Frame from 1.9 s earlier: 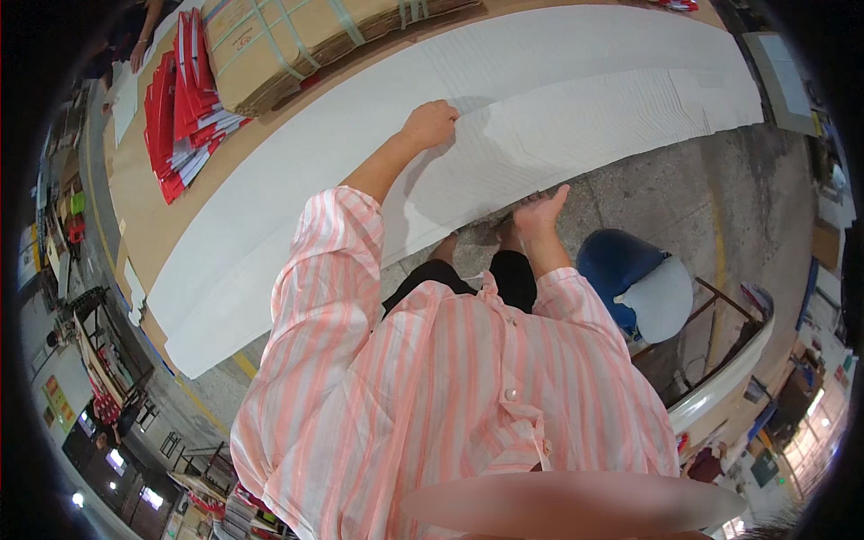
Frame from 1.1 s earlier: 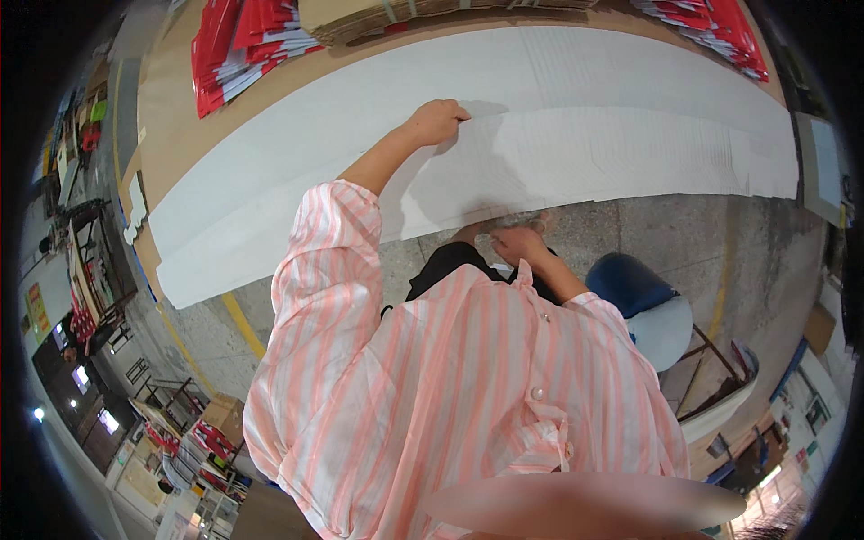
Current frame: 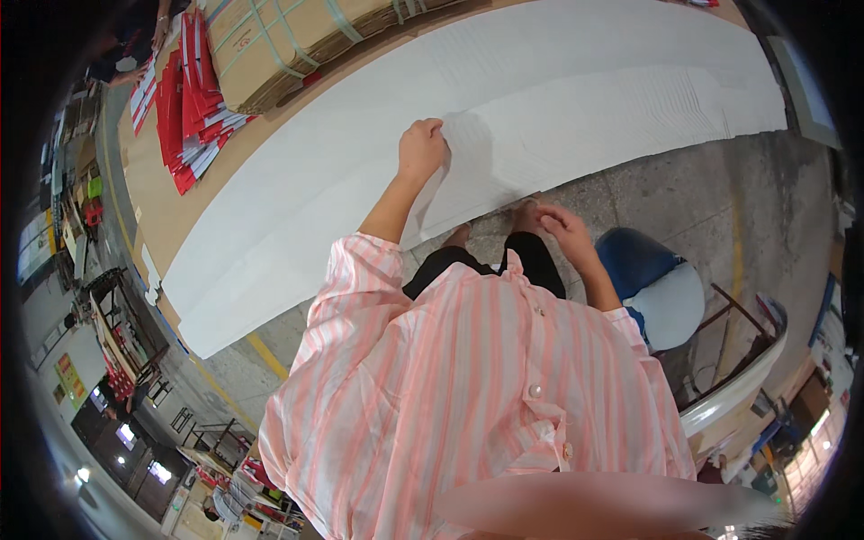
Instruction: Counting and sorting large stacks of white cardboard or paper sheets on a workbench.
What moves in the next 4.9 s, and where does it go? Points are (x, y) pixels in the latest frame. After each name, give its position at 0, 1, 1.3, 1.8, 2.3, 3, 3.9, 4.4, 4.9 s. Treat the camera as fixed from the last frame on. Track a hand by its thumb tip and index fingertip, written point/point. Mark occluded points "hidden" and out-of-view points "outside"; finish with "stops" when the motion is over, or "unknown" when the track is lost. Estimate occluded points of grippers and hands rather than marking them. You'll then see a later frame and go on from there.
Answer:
long white paper sheets: (452, 124) (477, 124) (518, 102) (537, 90) (520, 87) (518, 87) (491, 104) (496, 103) (502, 95)
left hand: (435, 129)/(439, 122) (481, 189)/(492, 166) (504, 166)/(502, 164) (494, 165)/(494, 164) (501, 164)/(496, 170) (487, 169)/(491, 172) (485, 109)/(486, 107) (502, 95)/(506, 93) (506, 103)/(503, 103)
right hand: (545, 221)/(539, 212) (621, 178)/(608, 172) (625, 202)/(613, 194) (618, 199)/(607, 190) (612, 201)/(599, 194) (609, 195)/(597, 195) (537, 212)/(546, 213) (581, 170)/(589, 155) (575, 169)/(593, 143)

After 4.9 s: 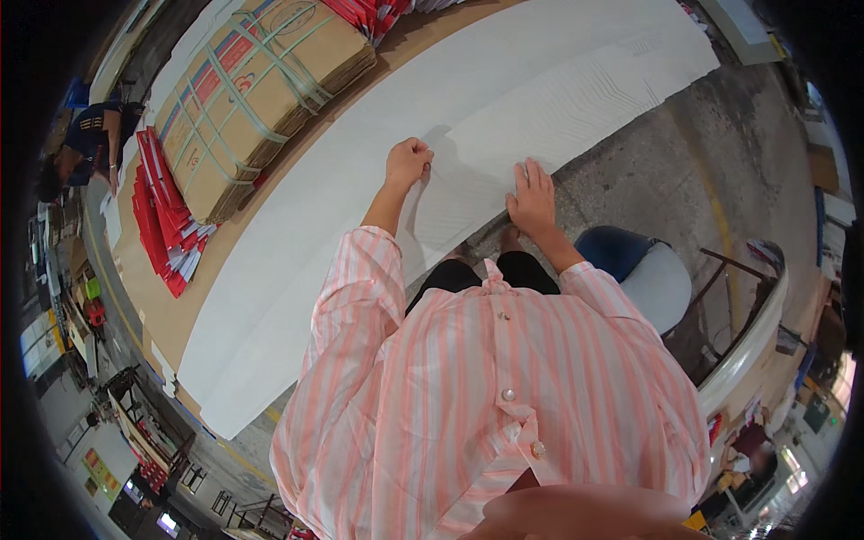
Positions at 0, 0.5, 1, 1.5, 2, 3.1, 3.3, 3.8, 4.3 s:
long white paper sheets: (425, 148) (427, 151) (401, 179) (384, 190) (374, 205) (371, 214) (371, 212) (380, 201) (381, 198)
left hand: (431, 155)/(428, 156) (428, 154)/(424, 153) (378, 177)/(381, 173) (356, 202)/(366, 197) (327, 238)/(330, 233) (361, 207)/(366, 199) (359, 208)/(363, 202) (373, 204)/(371, 206) (374, 204)/(372, 203)
right hand: (511, 197)/(521, 166) (509, 197)/(518, 166) (498, 227)/(500, 219) (469, 268)/(472, 266) (441, 302)/(436, 299) (411, 319)/(409, 306) (419, 303)/(415, 291) (461, 218)/(472, 189) (462, 217)/(471, 188)

